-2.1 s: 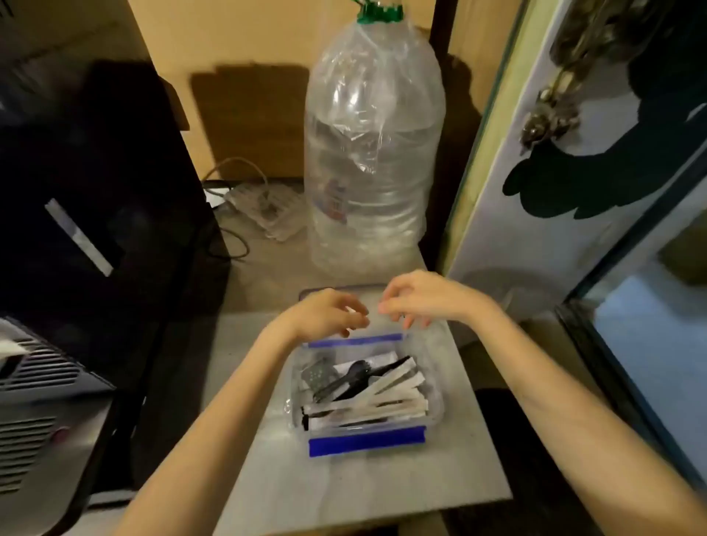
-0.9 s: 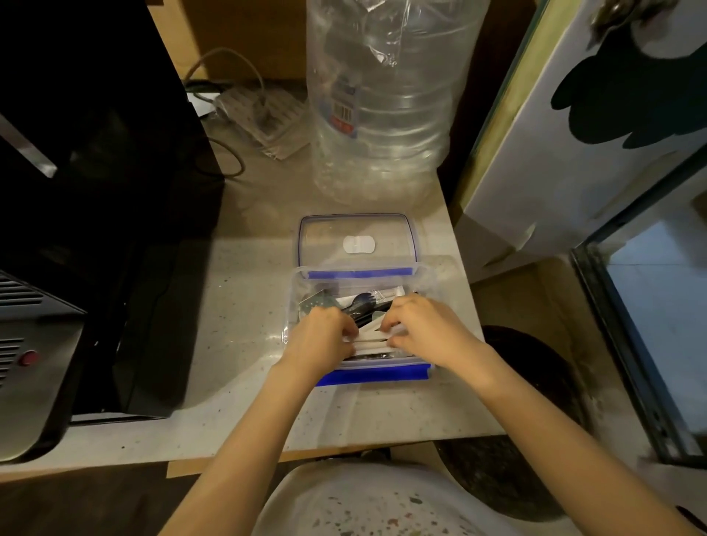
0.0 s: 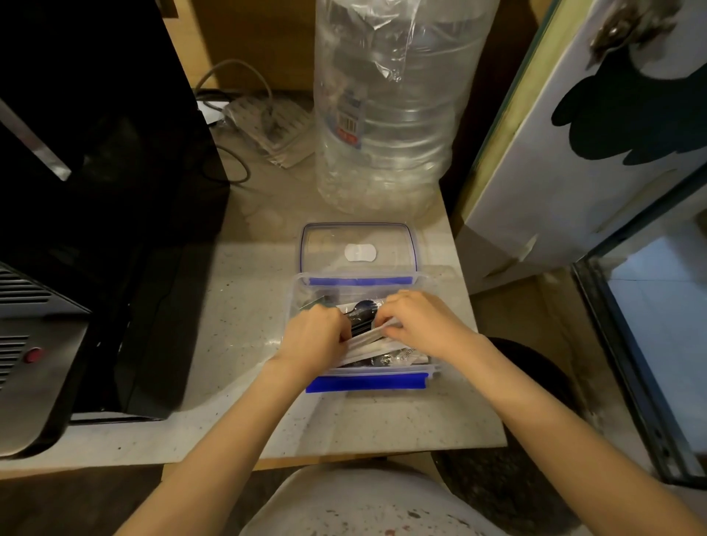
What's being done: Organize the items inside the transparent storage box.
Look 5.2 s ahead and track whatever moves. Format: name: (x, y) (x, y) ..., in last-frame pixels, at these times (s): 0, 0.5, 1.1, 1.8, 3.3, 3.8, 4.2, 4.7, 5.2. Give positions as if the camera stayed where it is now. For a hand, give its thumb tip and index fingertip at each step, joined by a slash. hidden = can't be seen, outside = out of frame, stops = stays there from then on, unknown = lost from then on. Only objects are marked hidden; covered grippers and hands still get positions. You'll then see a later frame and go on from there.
bundle of white paper-wrapped straws: (370, 345) (367, 349) (375, 349) (371, 327) (357, 287) (345, 294) stops
black plastic spork in clear wrapper: (362, 309) (362, 309) (362, 309) (362, 309) (362, 309) (348, 316) (350, 312) (358, 326) (364, 355)
green and white sachet: (314, 303) (314, 303) (314, 303) (314, 303) hidden hidden hidden hidden (338, 323)
left hand: (345, 331)/(348, 334) (348, 341)/(350, 336) (355, 353)/(358, 338) (357, 334)/(356, 331) (329, 305)/(339, 299) (336, 317)/(336, 319) (339, 310)/(341, 305) (346, 310)/(353, 313) (357, 346)/(359, 352)
right hand: (378, 327)/(369, 319) (375, 330)/(370, 320) (389, 350)/(377, 322) (388, 326)/(379, 313) (390, 321)/(382, 311) (357, 323)/(356, 305) (362, 315)/(357, 301) (377, 328)/(373, 319) (377, 354)/(376, 349)

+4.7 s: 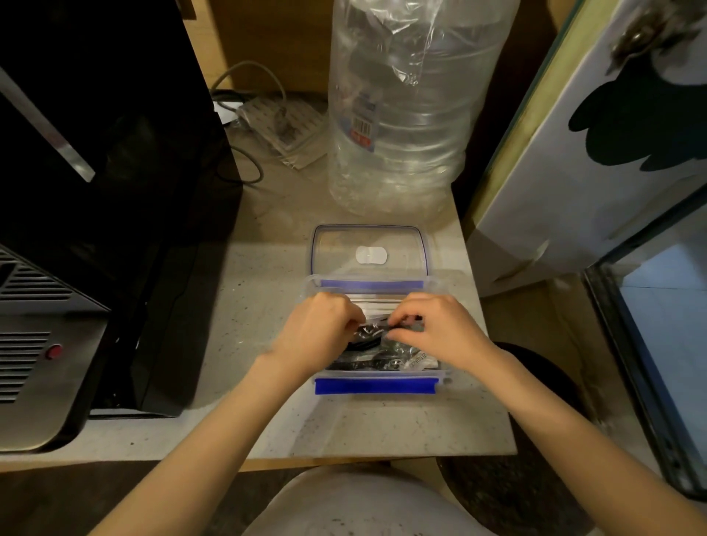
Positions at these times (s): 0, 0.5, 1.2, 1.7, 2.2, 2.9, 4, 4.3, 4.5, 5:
bundle of white paper-wrapped straws: (372, 303) (372, 303) (372, 303) (372, 303) (372, 303) (388, 298) (379, 301) (378, 300) (377, 301) (375, 306)
black plastic spork in clear wrapper: (370, 330) (375, 360) (365, 354) stops
green and white sachet: hidden (349, 326) (352, 326) (364, 316) (406, 333) (396, 339) stops
left hand: (358, 313)/(364, 316) (367, 350)/(368, 355) (340, 324)/(336, 322) (359, 322)/(353, 330) (354, 314)/(363, 309) (362, 309)/(366, 298) (359, 306)/(359, 304) (355, 302)/(355, 294) (348, 302)/(351, 300) (350, 310)/(356, 301)
right hand: (388, 332)/(384, 322) (387, 358)/(386, 353) (352, 327)/(358, 324) (366, 307)/(365, 314) (426, 318)/(419, 320) (407, 310)/(414, 282) (417, 320)/(414, 282) (412, 323)/(415, 283) (408, 324)/(411, 283) (404, 328)/(409, 282)

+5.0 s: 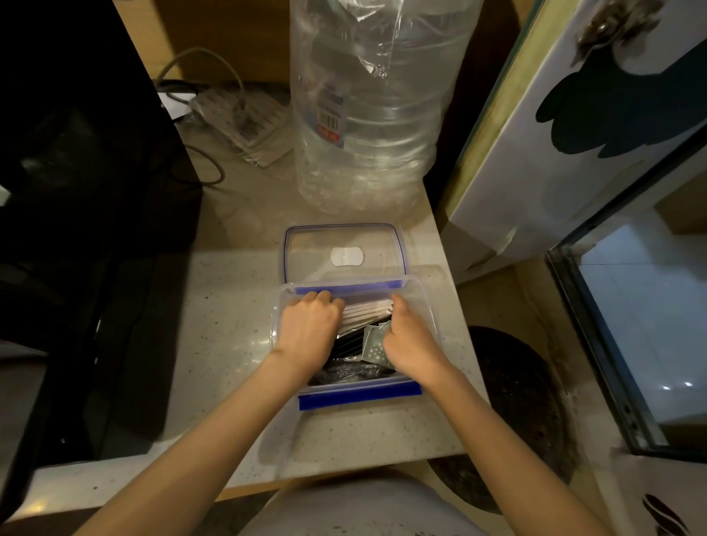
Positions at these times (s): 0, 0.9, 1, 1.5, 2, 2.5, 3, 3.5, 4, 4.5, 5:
bundle of black straws: (349, 344) (349, 344) (349, 344) (349, 344) (349, 344) (349, 344) (355, 338) (359, 336) (366, 325) (360, 331) (353, 334)
left hand: (329, 317)/(334, 307) (316, 327)/(327, 302) (315, 326)/(325, 305) (317, 309)/(327, 291) (320, 317)/(324, 306) (333, 321)/(329, 321) (347, 342)/(346, 326) (346, 342)/(344, 332) (347, 331)/(345, 325) (348, 338)/(354, 325) (349, 361)/(350, 350)
right hand: (386, 331)/(388, 283) (381, 319)/(374, 296) (380, 317)/(374, 296) (385, 324)/(383, 293) (393, 323)/(381, 294) (387, 311)/(372, 289) (374, 341)/(374, 314) (387, 358)/(381, 324) (388, 359)/(379, 325) (389, 351)/(381, 323) (366, 357)/(353, 322)

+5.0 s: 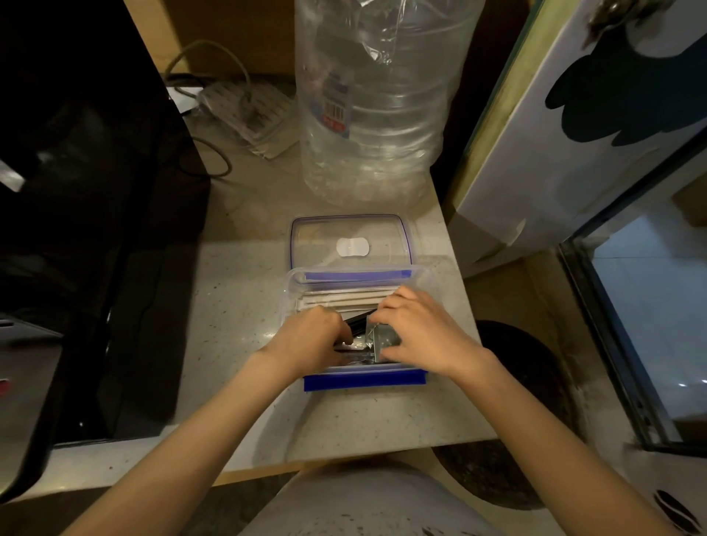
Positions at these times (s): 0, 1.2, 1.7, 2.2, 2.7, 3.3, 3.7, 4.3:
black plastic spork in clear wrapper: (355, 356) (351, 349) (348, 330) (350, 323) (354, 338) (351, 353) (348, 355) (359, 354)
green and white sachet: (383, 341) hidden (387, 348) (387, 348) (387, 348) (382, 322) (382, 323) (403, 346)
left hand: (354, 349)/(356, 339) (336, 343)/(340, 339) (338, 321)/(337, 322) (342, 327)/(345, 327) (342, 336)/(348, 338) (339, 332)/(346, 335) (337, 333)/(342, 333) (349, 339)/(356, 322)
right hand: (371, 345)/(358, 311) (369, 348)/(356, 334) (365, 331)/(356, 325) (364, 321)/(354, 313) (369, 336)/(358, 328) (368, 354)/(379, 369) (372, 357)/(371, 377) (371, 331)/(364, 319)

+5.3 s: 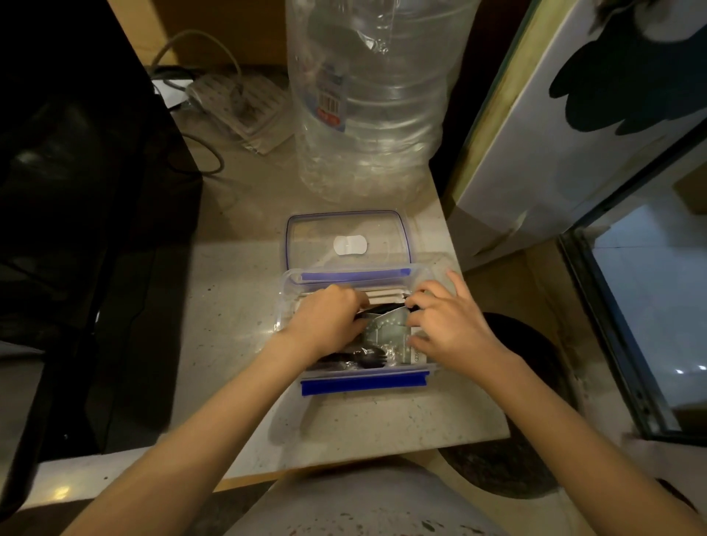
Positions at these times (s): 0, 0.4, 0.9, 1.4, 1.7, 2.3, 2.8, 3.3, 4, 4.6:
green and white sachet: (392, 335) (401, 331) (404, 325) (398, 340) (398, 340) (401, 340) (401, 339) (402, 340) (405, 340) (408, 356)
green and white sachet: hidden hidden hidden hidden hidden hidden (357, 326) (356, 320) (363, 315) (422, 313)
bundle of black straws: (376, 311) (389, 305) (385, 309) (373, 314) (371, 313) (386, 312) stops
left hand: (367, 316)/(368, 307) (387, 313)/(388, 304) (381, 322)/(382, 311) (365, 322)/(374, 311) (361, 321)/(366, 305) (363, 317)/(367, 316) (345, 304)/(350, 305) (347, 297)/(354, 289) (353, 294)/(361, 285) (391, 316)/(399, 317)
right hand: (401, 332)/(399, 323) (405, 315)/(401, 317) (404, 295)/(388, 298) (392, 321)/(363, 312) (393, 319)/(376, 307) (391, 329)/(386, 309) (392, 328)/(379, 303) (392, 328)/(383, 309) (409, 311)/(408, 312) (427, 300)/(415, 288)

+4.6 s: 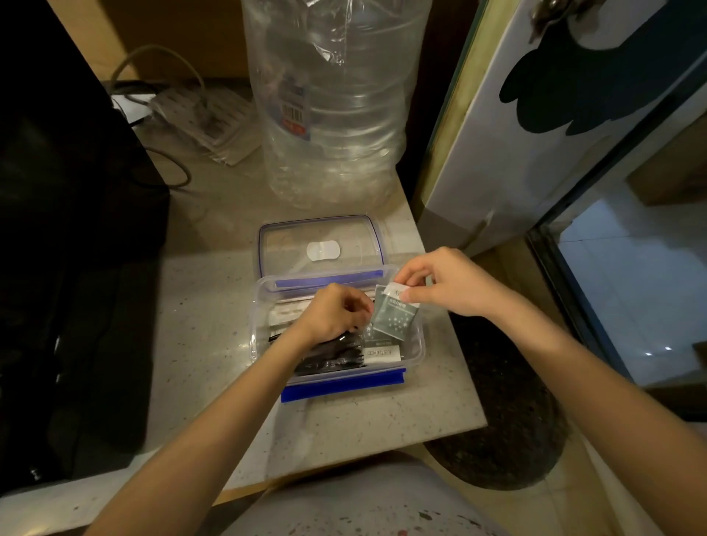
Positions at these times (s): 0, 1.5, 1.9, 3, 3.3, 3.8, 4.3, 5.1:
green and white sachet: (394, 312) (380, 336) stops
left hand: (367, 317)/(374, 317) (355, 326)/(357, 312) (352, 330)/(358, 330) (360, 335)/(361, 331) (366, 328)/(365, 343) (374, 315)/(369, 321) (377, 325)/(371, 333) (376, 347)/(365, 313)
right hand: (399, 298)/(386, 288) (377, 328)/(370, 312) (376, 324)/(371, 320) (387, 310)/(385, 319) (379, 320)/(380, 318) (382, 303)/(385, 315) (384, 317)/(375, 302) (384, 348)/(378, 330)

